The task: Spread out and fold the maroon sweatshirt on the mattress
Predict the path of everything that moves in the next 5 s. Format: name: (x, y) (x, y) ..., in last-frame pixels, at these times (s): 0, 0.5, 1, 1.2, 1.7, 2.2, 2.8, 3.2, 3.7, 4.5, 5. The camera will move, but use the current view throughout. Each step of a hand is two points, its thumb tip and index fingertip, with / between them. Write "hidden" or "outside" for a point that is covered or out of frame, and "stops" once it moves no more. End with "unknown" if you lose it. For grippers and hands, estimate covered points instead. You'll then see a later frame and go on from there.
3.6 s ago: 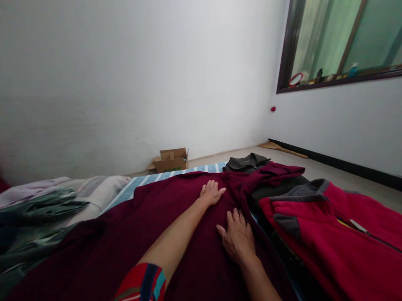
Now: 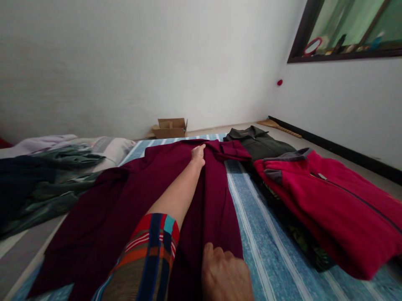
maroon sweatshirt: (176, 196) (174, 198) (172, 202) (170, 204) (166, 201) (161, 191) (164, 190) (163, 184) (168, 190) stops
right hand: (217, 264)/(208, 258) (211, 274)/(202, 258) (241, 256)/(239, 244) (229, 287)/(226, 260) (201, 294)/(205, 261) (224, 203)/(219, 196) (228, 164)/(229, 162) (182, 149)/(176, 137) (216, 143)/(217, 143) stops

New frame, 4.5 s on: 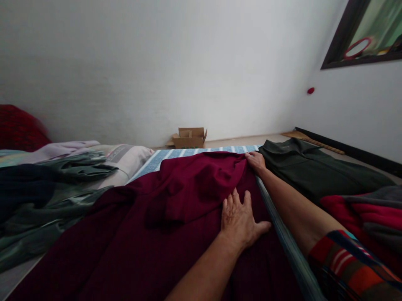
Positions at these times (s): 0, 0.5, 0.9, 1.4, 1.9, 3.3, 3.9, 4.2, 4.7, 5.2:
maroon sweatshirt: (185, 224) (185, 222) (188, 221) (190, 223) (190, 223) (195, 222) (192, 227) (192, 241) (192, 241) (195, 244)
left hand: (270, 222)/(247, 191) (216, 182)/(206, 165) (204, 172)/(201, 165) (207, 175)/(200, 156) (227, 192)/(213, 165) (251, 207)/(243, 193) (258, 220)/(246, 198) (277, 288)/(257, 239) outside outside
right hand: (246, 154)/(247, 156) (246, 156)/(245, 155) (245, 157)/(242, 152) (246, 158)/(244, 157) (246, 158)/(245, 157) (240, 165)/(239, 167) (243, 181)/(242, 181) (255, 236)/(248, 233) outside outside

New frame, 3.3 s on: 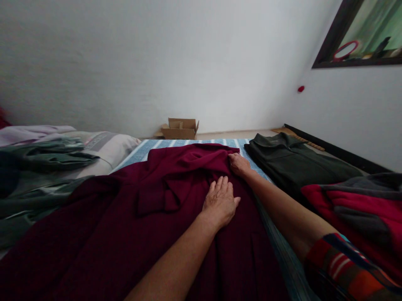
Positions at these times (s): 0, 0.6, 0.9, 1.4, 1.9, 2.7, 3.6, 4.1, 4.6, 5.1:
maroon sweatshirt: (183, 213) (180, 218) (180, 232) (180, 232) (183, 233) (186, 236) (181, 231) (177, 233) (171, 227) (175, 225)
left hand: (239, 197)/(232, 185) (245, 209)/(235, 189) (258, 267)/(243, 225) outside outside unknown
right hand: (230, 158)/(229, 160) (233, 173)/(231, 173) (242, 222)/(235, 220) outside outside outside outside outside outside outside

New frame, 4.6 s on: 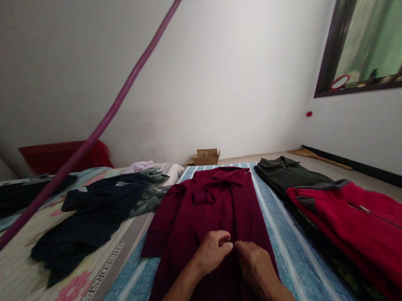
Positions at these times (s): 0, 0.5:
left hand: (231, 245)/(235, 244) (228, 235)/(229, 228)

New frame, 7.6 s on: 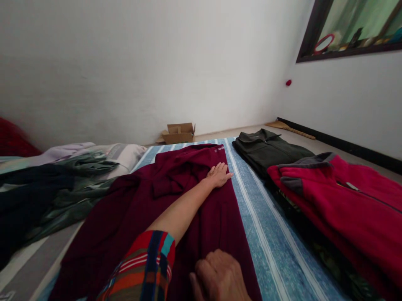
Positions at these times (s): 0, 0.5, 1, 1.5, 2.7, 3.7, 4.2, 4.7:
right hand: (197, 271)/(199, 279) outside outside outside outside outside (216, 299)/(208, 287) (214, 293)/(207, 291)

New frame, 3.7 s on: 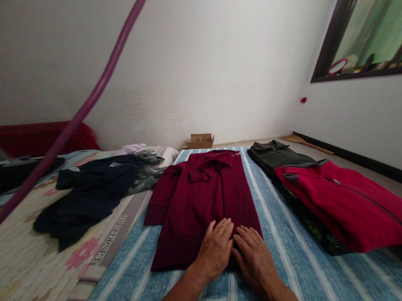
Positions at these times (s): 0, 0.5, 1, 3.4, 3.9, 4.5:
maroon sweatshirt: (204, 201) (204, 201) (204, 201) (202, 195) (200, 192) (199, 186)
left hand: (230, 240)/(236, 226) (232, 243)/(236, 224) (225, 236)/(228, 224) (181, 184)/(184, 185) (182, 155)/(185, 155) (178, 135)/(177, 131)
right hand: (238, 247)/(232, 239) (234, 227)/(229, 223) (233, 228)/(228, 229) unknown

